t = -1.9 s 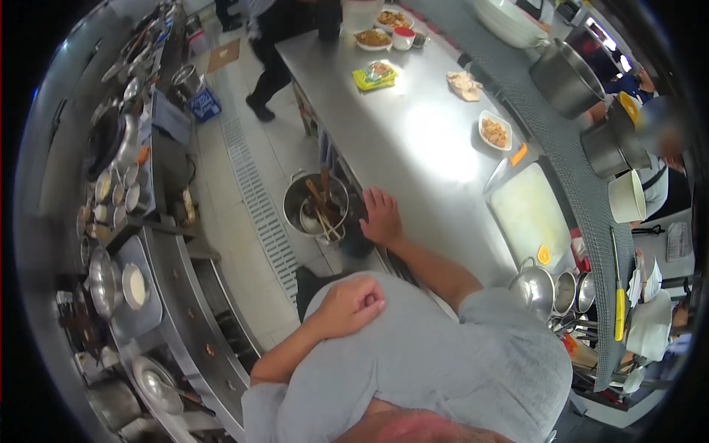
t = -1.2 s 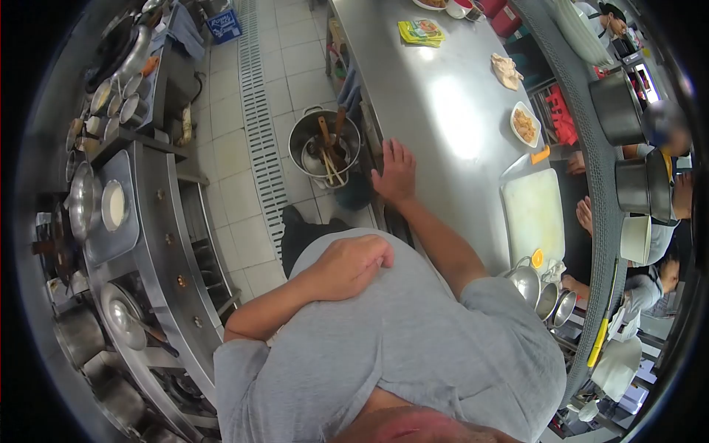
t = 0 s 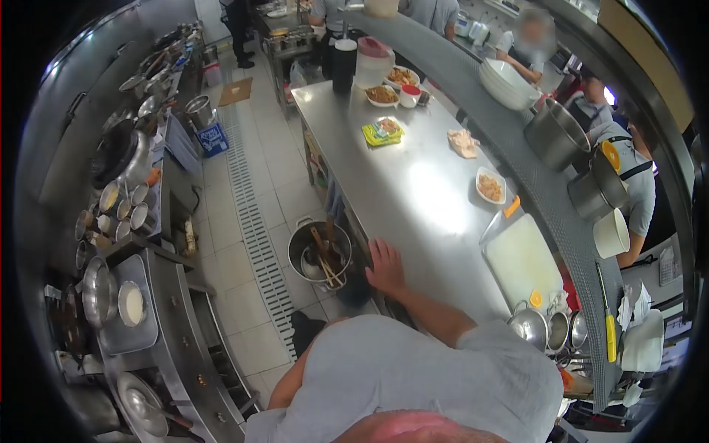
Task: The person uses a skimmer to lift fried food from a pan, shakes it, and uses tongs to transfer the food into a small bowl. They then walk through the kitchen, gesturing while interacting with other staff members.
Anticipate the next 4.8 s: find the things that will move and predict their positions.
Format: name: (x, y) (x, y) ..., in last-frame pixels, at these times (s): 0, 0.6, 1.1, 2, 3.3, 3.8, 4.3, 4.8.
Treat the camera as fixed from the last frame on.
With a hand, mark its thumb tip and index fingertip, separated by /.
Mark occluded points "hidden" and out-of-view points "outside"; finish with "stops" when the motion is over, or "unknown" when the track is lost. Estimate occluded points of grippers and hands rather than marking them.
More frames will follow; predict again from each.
right hand: (369, 268)/(373, 243) (365, 270)/(367, 243) (365, 271)/(365, 254) (370, 269)/(375, 256) (369, 268)/(373, 257) (367, 271)/(369, 256) (364, 272)/(367, 257) (434, 217)/(444, 207)

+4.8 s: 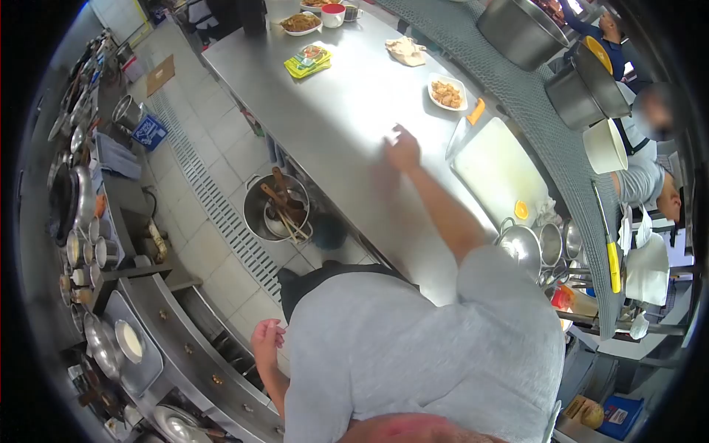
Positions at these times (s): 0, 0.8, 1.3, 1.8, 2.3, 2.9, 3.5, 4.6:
small white bowl of fried food: (448, 93) (416, 116) (369, 153) stops
metal tongs: hidden hidden hidden hidden hidden (261, 225) (228, 222) (199, 244)
left hand: (272, 322)/(278, 322) (280, 329)/(287, 329) (267, 331)/(273, 330) (165, 382)/(173, 370) (149, 352)/(158, 345) (160, 316)/(168, 312) (161, 311)/(167, 308) (85, 403)/(80, 391)
right hand: (385, 141)/(395, 127) (412, 135)/(414, 132) (355, 191)/(354, 182) (285, 246)/(284, 243) (286, 234)/(287, 231) (262, 216)/(263, 206) (236, 213)/(240, 212) (212, 239)/(215, 236)

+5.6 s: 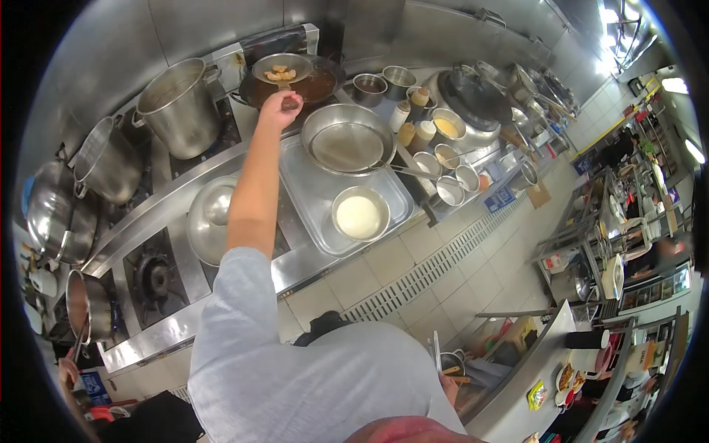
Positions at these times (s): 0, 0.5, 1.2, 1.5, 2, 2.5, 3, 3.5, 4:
mesh skimmer with wooden handle: (284, 80) (285, 69) (282, 80) (283, 64) (289, 82) (287, 82) (288, 62) (297, 63) (354, 163)
metal tongs: (436, 354) (450, 341) (452, 357) (453, 360) (452, 362) (449, 361) (455, 361) (455, 359) (448, 351)
left hand: (292, 91)/(289, 92) (278, 100)/(282, 101) (275, 111)/(272, 110) (273, 94)/(272, 94) (280, 108)/(284, 110) (277, 109)/(283, 110) (274, 99)/(282, 99) (276, 111)/(285, 109) (320, 213)/(331, 207)
right hand: (440, 375)/(440, 377) (449, 357)/(446, 358) (454, 363)/(444, 366) (453, 367)/(444, 370) (451, 370)/(443, 374) (449, 369)/(441, 372) (457, 367)/(445, 371) (458, 365)/(446, 369) (454, 359)/(441, 363)

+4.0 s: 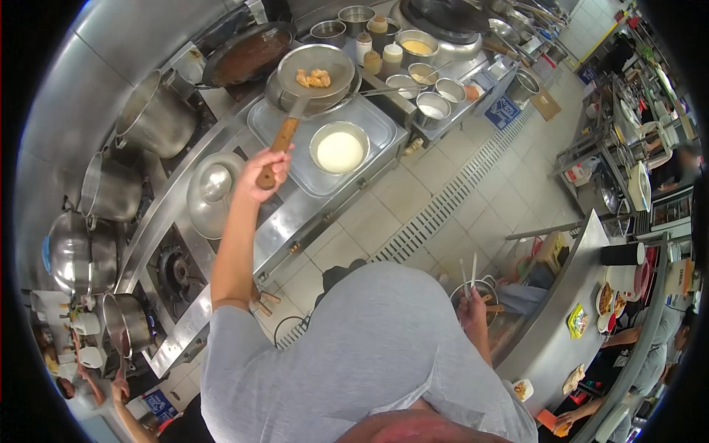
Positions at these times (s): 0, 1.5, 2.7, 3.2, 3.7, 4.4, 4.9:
mesh skimmer with wooden handle: (304, 97) (274, 107) (407, 302) (416, 303) (432, 299) (449, 309) (440, 318)
metal tongs: (469, 277) (388, 172) (485, 307) (469, 291) (519, 385) (512, 404) (472, 328)
left hand: (278, 152)/(291, 144) (258, 175)/(269, 164) (339, 377)/(348, 354) (326, 361)/(341, 340) (340, 344)/(355, 327) (363, 354)/(373, 336) (354, 364)/(367, 346)
right hand: (476, 285)/(463, 291) (398, 189)/(408, 186) (489, 323)/(496, 316) (476, 308)/(485, 305) (510, 396)/(513, 399) (504, 418)/(508, 418) (473, 344)/(480, 340)

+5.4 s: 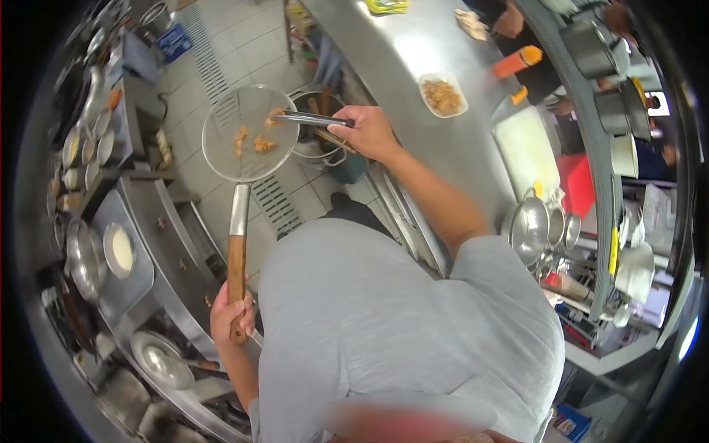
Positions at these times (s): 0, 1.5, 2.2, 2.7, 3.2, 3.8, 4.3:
mesh skimmer with wooden handle: (244, 178) (240, 174) (234, 185) (226, 181) (230, 175) (238, 185) (245, 182)
metal tongs: (314, 120) (456, 77) (292, 130) (449, 103) (449, 104) (267, 134) (372, 88)
right hand: (332, 128)/(336, 120) (464, 84)/(471, 82) (310, 135)/(316, 128) (454, 114)/(460, 117) (455, 117)/(462, 122) (292, 135)/(292, 126) (391, 104)/(395, 106)

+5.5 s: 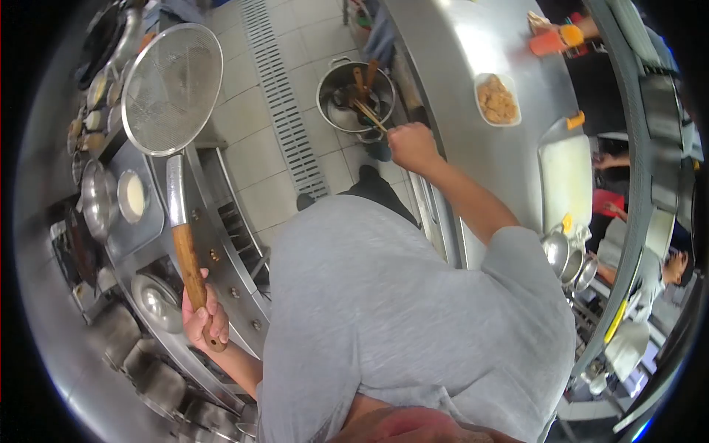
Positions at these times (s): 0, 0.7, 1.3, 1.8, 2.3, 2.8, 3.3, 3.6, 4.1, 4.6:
mesh skimmer with wooden handle: (174, 152) (45, 268) (91, 224) (99, 214) (99, 214) hidden hidden hidden hidden hidden
metal tongs: (379, 125) (360, 111) hidden hidden hidden hidden hidden hidden hidden hidden
left hand: (202, 308)/(202, 268) (91, 344)/(77, 305) (103, 243)/(105, 237) (111, 252)/(118, 231) (229, 163)/(242, 154) (382, 77)/(383, 54) (413, 71)/(414, 29) (413, 75)/(412, 30) stops
right hand: (394, 144)/(400, 144) (364, 133)/(367, 132) (341, 164)/(345, 158) (299, 197)/(308, 192) (369, 184)/(374, 187) (484, 214)/(481, 219) (501, 222)/(487, 232) stops

